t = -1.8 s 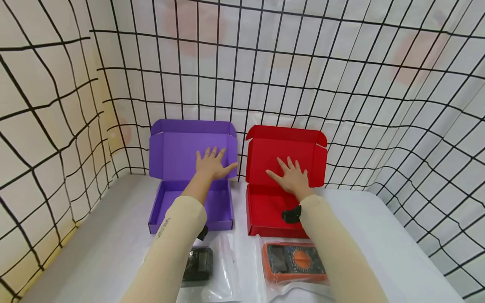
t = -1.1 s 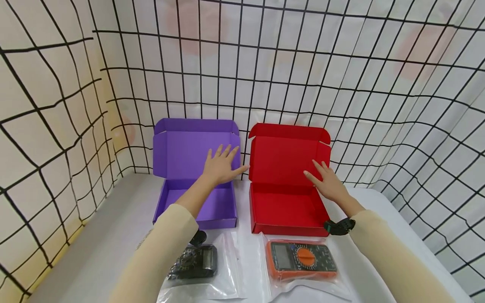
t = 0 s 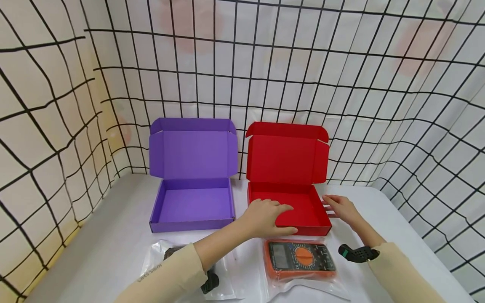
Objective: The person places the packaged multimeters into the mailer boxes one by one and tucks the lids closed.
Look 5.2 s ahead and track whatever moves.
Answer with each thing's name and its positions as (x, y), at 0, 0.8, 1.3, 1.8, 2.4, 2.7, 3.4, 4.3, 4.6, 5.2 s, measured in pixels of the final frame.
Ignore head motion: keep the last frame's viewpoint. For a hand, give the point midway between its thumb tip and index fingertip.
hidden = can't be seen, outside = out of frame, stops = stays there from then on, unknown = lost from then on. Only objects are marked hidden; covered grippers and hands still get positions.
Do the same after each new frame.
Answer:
orange multimeter in a plastic bag: (299, 260) (301, 260) (300, 259) (301, 260) (300, 260) (302, 261) (296, 244) (289, 207) (290, 202) (286, 195)
left hand: (297, 220) (305, 259) (297, 263) (296, 264) (298, 264) (302, 262) (296, 243) (289, 206) (291, 202) (288, 194)
right hand: (325, 197) (324, 206) stops

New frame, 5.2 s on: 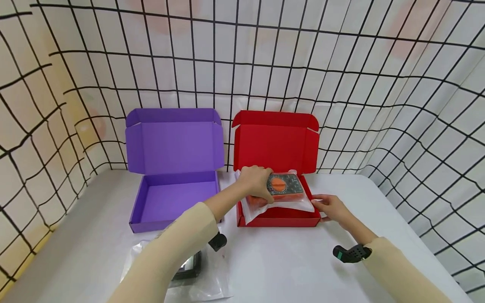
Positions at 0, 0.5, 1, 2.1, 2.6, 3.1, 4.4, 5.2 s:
red mailer box: (276, 165) (276, 165) (276, 165) (276, 165) (276, 165) (276, 165) (278, 173) (279, 179)
left hand: (276, 187) (281, 187) (282, 189) (277, 192) (263, 159) (242, 144) (245, 157) (239, 166)
right hand: (314, 200) (314, 200) (315, 200) (314, 200) (314, 198) (317, 177) (315, 169) (322, 177)

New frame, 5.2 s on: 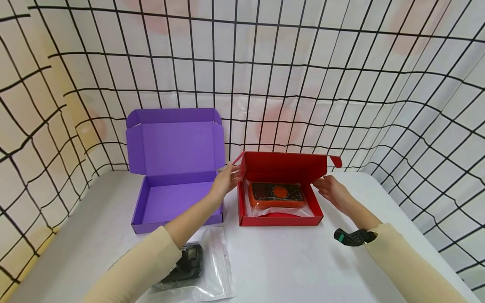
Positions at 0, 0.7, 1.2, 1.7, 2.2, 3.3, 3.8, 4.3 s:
red mailer box: (280, 178) (280, 179) (280, 179) (280, 186) (280, 196) (279, 202) stops
left hand: (240, 165) (242, 164) (246, 166) (248, 175) (248, 183) (248, 205) (247, 206) (245, 211)
right hand: (323, 175) (332, 170) (333, 170) (329, 180) (328, 189) (323, 209) (320, 211) (322, 213)

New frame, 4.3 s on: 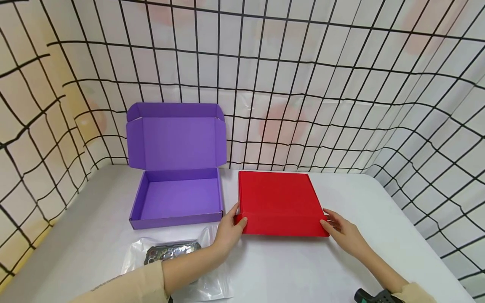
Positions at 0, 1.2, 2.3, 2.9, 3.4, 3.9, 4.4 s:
left hand: (246, 211) (248, 218) (247, 219) (249, 205) (246, 200) stops

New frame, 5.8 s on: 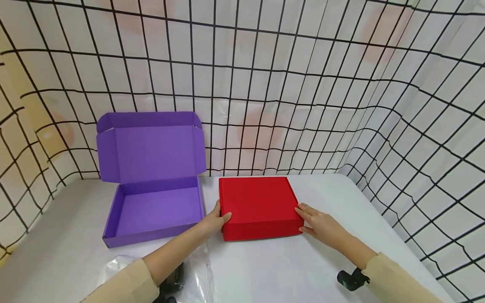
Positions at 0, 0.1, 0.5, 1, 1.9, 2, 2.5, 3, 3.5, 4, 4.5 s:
right hand: (301, 220) (301, 220) (300, 218) (300, 218) (301, 197) (297, 196) stops

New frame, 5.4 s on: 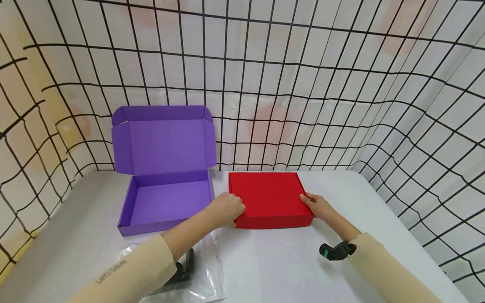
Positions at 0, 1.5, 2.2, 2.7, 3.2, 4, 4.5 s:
left hand: (238, 219) (238, 216) (236, 198) (217, 201) (194, 207) (182, 254) (172, 263)
right hand: (305, 195) (304, 194) (300, 170) (262, 171) (221, 180) (214, 197) (213, 198)

